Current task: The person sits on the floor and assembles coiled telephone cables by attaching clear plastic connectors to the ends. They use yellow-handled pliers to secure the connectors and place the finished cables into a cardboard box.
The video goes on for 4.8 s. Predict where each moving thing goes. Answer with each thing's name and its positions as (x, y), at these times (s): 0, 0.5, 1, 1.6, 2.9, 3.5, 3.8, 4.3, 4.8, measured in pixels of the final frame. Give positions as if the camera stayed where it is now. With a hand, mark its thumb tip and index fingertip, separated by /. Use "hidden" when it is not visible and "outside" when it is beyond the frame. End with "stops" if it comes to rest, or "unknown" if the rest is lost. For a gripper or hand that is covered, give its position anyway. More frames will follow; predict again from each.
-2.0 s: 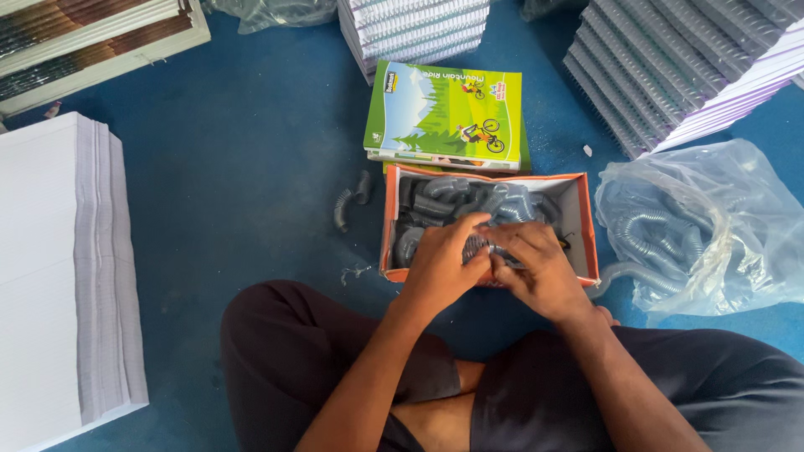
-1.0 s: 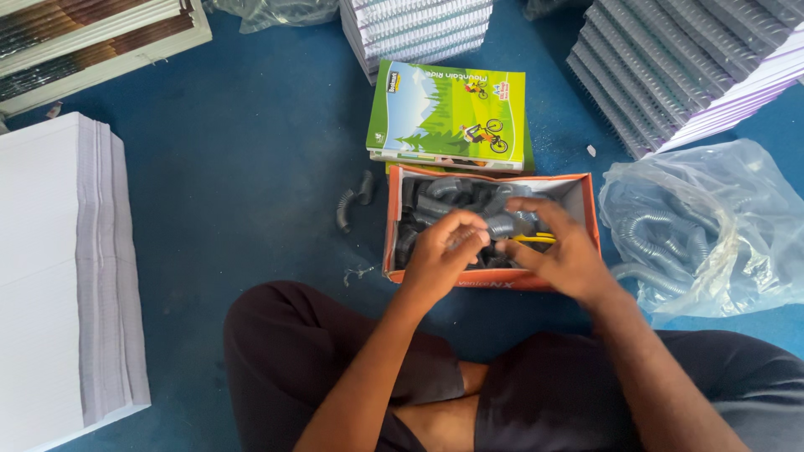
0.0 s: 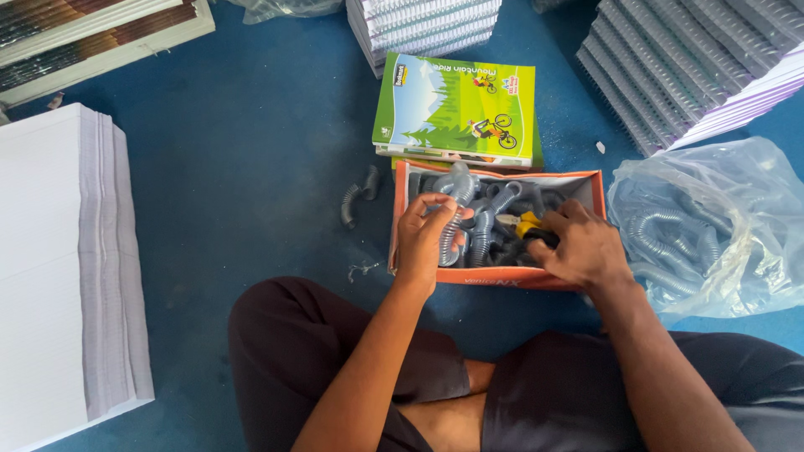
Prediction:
clear plastic spiral coil: (454, 216) (462, 223) (469, 223) (466, 218) hidden (500, 205) (490, 204) (482, 228) (482, 231)
yellow-handled pliers: (529, 225) (518, 228) (515, 228) (513, 234) (522, 243) (522, 234) stops
left hand: (450, 204)/(453, 203) (461, 210)/(462, 207) (472, 214)/(472, 211) (481, 217)/(477, 204) (502, 225)/(500, 197) (495, 224)/(487, 194) (487, 215)/(490, 188) (499, 239)/(491, 223) (496, 238)/(491, 229)
right hand: (536, 245)/(546, 220) (528, 251)/(532, 228) (523, 252)/(528, 227) (516, 253)/(527, 236) (500, 252)/(503, 228) (550, 206)/(537, 211) (520, 231)/(513, 217) (507, 247)/(500, 235) (516, 240)/(506, 234)

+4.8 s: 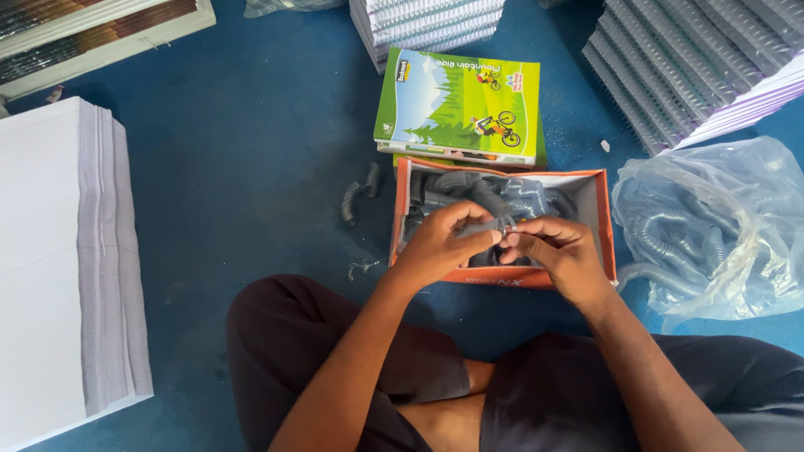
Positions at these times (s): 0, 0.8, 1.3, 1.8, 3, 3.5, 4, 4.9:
left hand: (498, 238)/(492, 228) (498, 234)/(489, 219) (512, 243)/(504, 227) (509, 239)/(500, 224) (510, 239)/(503, 220) (501, 235)/(495, 218) (512, 235)/(507, 213) (497, 239)/(491, 211)
right hand: (518, 239)/(508, 232) (509, 248)/(503, 239) (524, 236)/(524, 235) (511, 252)/(507, 239) (519, 242)/(517, 234) (513, 248)/(508, 237) (517, 238)/(516, 231) (503, 256)/(518, 210)

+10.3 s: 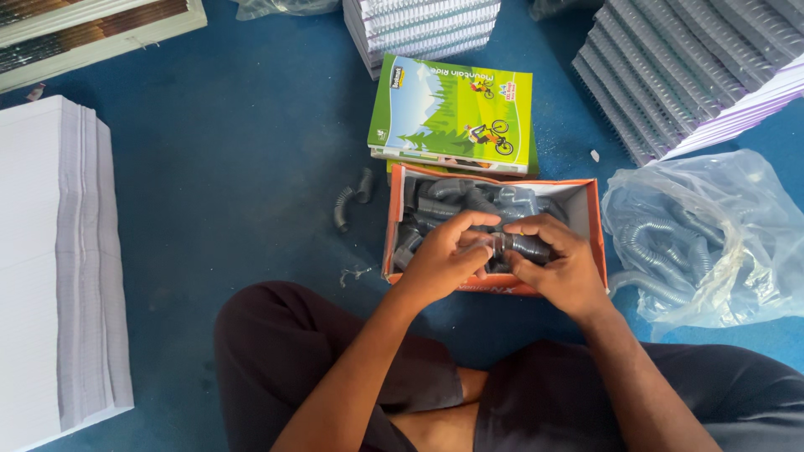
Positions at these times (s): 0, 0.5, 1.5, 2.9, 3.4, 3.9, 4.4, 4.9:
clear plastic spiral coil: (499, 244) (497, 249) (497, 252) (496, 249) (483, 256) (487, 260) (484, 255) (452, 242)
left hand: (488, 253)/(498, 221) (497, 250)/(491, 218) (494, 252)/(488, 224) (499, 254)/(495, 232) (492, 246)/(500, 225) (499, 251)/(503, 242) (494, 247)/(494, 242) (457, 217)/(457, 215)
right hand: (511, 257)/(512, 231) (502, 266)/(497, 238) (499, 273)/(493, 240) (506, 265)/(499, 239) (510, 258)/(506, 235) (504, 256)/(504, 239) (510, 254)/(510, 221) (529, 265)/(535, 245)

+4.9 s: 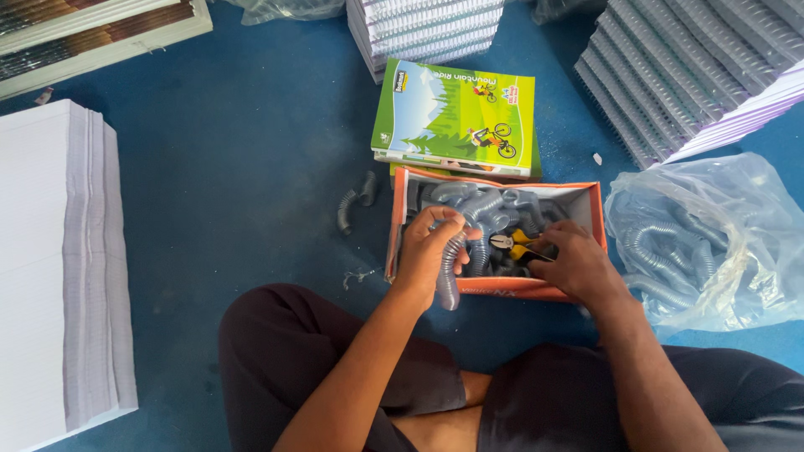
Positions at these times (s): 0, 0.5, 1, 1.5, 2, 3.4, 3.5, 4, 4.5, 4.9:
clear plastic spiral coil: (455, 245) (450, 245) (455, 243) (461, 248) (463, 251) (465, 260) (467, 264) (488, 250) (486, 241) (484, 242)
left hand: (460, 220)/(460, 218) (453, 219)/(456, 219) (459, 221)/(458, 220) (464, 226)/(465, 225) (470, 229)/(469, 224) (456, 205)/(473, 204) (462, 215)/(476, 211) (483, 230)/(497, 247) (491, 248)/(493, 233) (495, 254)/(495, 234)
right hand: (532, 268)/(538, 247) (534, 254)/(537, 236) (532, 264)/(542, 243) (519, 270)/(527, 245) (516, 272)/(526, 253) (483, 283)/(484, 250) (476, 285)/(476, 259) (511, 253)/(509, 241) (502, 266)/(500, 245) (505, 259)/(501, 247)

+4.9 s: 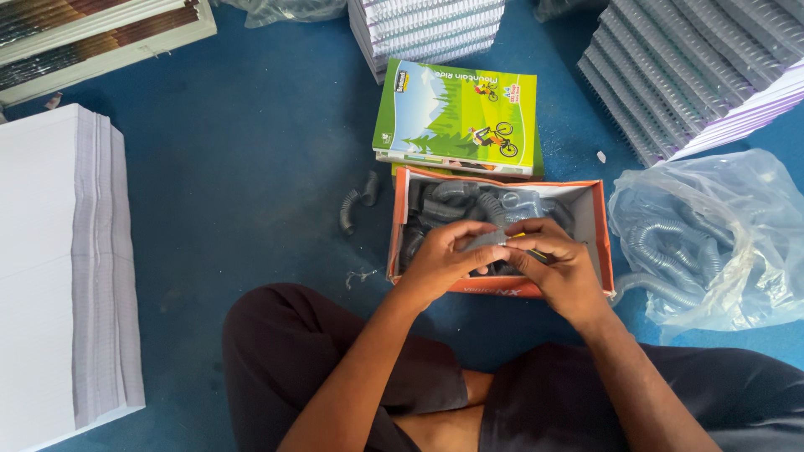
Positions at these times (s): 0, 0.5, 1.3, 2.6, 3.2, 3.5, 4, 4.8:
right hand: (508, 258)/(504, 246) (524, 241)/(513, 243) (507, 256)/(505, 251) (510, 253)/(510, 247) (521, 244)/(517, 245) (513, 250)/(512, 248) (511, 254)/(512, 250) (502, 267)/(499, 235)

